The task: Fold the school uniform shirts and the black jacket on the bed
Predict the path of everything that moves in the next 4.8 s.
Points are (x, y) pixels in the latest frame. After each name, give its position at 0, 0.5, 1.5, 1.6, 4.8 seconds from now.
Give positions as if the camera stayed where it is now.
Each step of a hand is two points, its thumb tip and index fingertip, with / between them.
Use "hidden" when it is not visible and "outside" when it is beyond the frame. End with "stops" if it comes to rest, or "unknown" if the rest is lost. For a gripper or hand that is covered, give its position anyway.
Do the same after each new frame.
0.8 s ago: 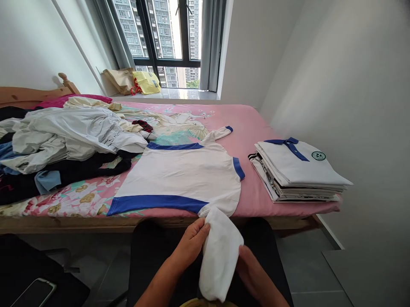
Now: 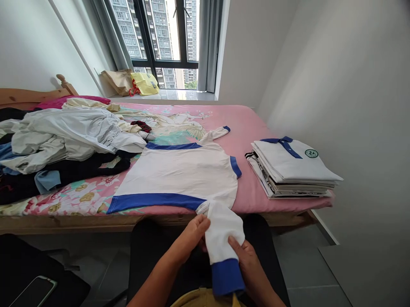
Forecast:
white long-sleeved shirt with blue side panels: (183, 175) (182, 175) (182, 174) (181, 174) (170, 160)
left hand: (213, 221)/(216, 224) (218, 227)/(216, 227) (219, 240)/(216, 213) (219, 241)/(216, 210) (120, 178)/(120, 176)
right hand: (230, 238)/(221, 234) (229, 243)/(223, 230) (233, 233)/(234, 216) (234, 232)/(235, 216) (242, 93)/(242, 98)

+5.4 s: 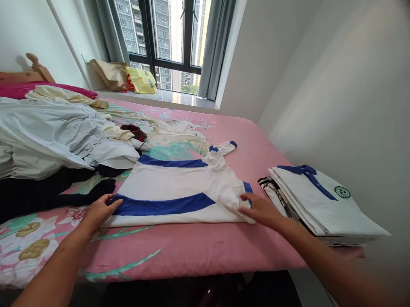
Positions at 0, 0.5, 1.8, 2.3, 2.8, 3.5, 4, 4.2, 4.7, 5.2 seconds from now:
white long-sleeved shirt with blue side panels: (186, 188) (188, 191) (188, 190) (190, 190) (193, 191) (194, 191) (195, 191) (193, 190) (194, 192) (195, 189)
left hand: (123, 199)/(119, 196) (120, 203)/(116, 209) (118, 208)/(116, 207) (119, 207)/(114, 195) (205, 230)/(207, 213) stops
right hand: (242, 204)/(241, 196) (240, 213)/(240, 215) (248, 216)/(247, 219) (253, 229)/(249, 218) (263, 229)/(258, 223) (256, 229)/(258, 223) (263, 226)/(261, 218) (258, 222)/(258, 216) (252, 223)/(253, 219) (251, 215)/(248, 213)

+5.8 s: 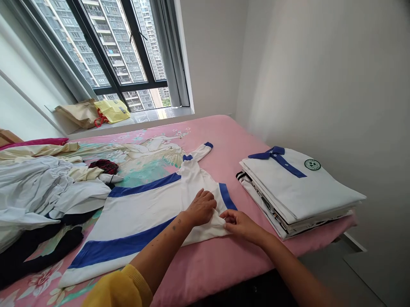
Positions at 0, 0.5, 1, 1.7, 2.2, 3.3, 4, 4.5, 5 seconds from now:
white long-sleeved shirt with blue side panels: (161, 211) (162, 210) (163, 210) (157, 216) (157, 220) (162, 217) (158, 214) (171, 210) (169, 207)
left hand: (210, 210)/(216, 210) (206, 208)/(212, 205) (203, 208)/(206, 201) (190, 228)/(188, 212) (207, 258)/(209, 240) (106, 262)/(103, 248) (159, 207)/(162, 203) (184, 160)/(182, 159) (181, 159)/(181, 160)

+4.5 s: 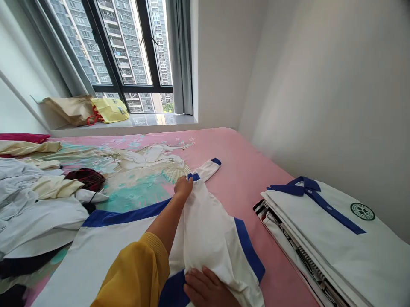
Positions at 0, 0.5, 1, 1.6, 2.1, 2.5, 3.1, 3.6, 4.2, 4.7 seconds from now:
white long-sleeved shirt with blue side panels: (173, 256) (172, 251) (158, 274) (149, 296) (159, 282) (160, 282) (162, 285) (160, 279) (155, 290) (162, 280)
left hand: (193, 179)/(190, 178) (190, 178)/(189, 180) (189, 191)/(191, 182) outside outside outside outside outside (40, 302)/(44, 275) outside
right hand: (195, 300)/(187, 285) outside/(187, 285) outside/(184, 296) outside/(192, 294) outside/(195, 298) outside/(193, 302) outside outside outside outside

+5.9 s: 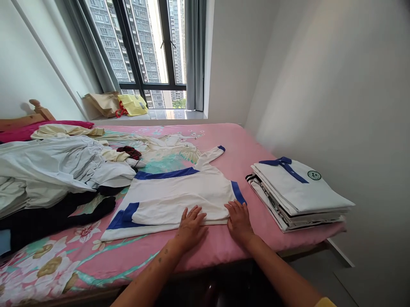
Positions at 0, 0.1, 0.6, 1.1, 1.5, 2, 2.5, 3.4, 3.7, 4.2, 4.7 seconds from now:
white long-sleeved shirt with blue side panels: (183, 198) (182, 197) (185, 197) (182, 199) (183, 199) (184, 202) (182, 204) (184, 200) (184, 199) (197, 217) (200, 222)
left hand: (204, 227)/(206, 214) (206, 224)/(207, 212) (195, 213)/(200, 208) (195, 220)/(197, 208) (195, 221)/(194, 207) (193, 223)/(191, 207) (158, 219)/(151, 207) (117, 233)/(135, 217) (116, 233)/(136, 217) (120, 262)/(146, 245) (152, 267)/(172, 249)
right hand: (232, 218)/(225, 206) (230, 216)/(224, 208) (218, 217)/(209, 211) (197, 193)/(199, 191) (193, 197)/(196, 199) (188, 207)/(184, 207) (188, 217)/(186, 206) (237, 224)/(224, 216) (233, 218)/(223, 214) (268, 237)/(250, 232) (237, 246)/(224, 235)

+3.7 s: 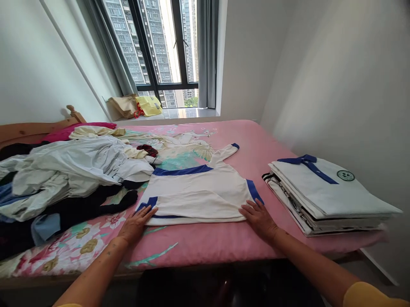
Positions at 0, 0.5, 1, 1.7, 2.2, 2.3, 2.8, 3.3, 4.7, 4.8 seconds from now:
white long-sleeved shirt with blue side panels: (199, 194) (212, 212) (217, 217) (215, 219) (217, 216) (218, 216) (218, 218) (212, 215) (208, 215) (208, 215)
left hand: (140, 221)/(156, 208) (145, 247)/(166, 234) (173, 254)/(190, 240) (195, 254)/(198, 236) (166, 240)/(174, 231) (165, 238)/(174, 232) (161, 260)/(175, 242) (201, 239)/(203, 222) (181, 240)/(182, 221) (178, 234)/(180, 220)
right hand: (250, 215)/(238, 211) (288, 238)/(268, 230) (255, 243)/(241, 231) (231, 243)/(226, 227) (250, 250)/(239, 239) (252, 248)/(240, 237) (265, 251)/(252, 236) (220, 236)/(216, 221) (228, 232)/(223, 216) (228, 227)/(223, 213)

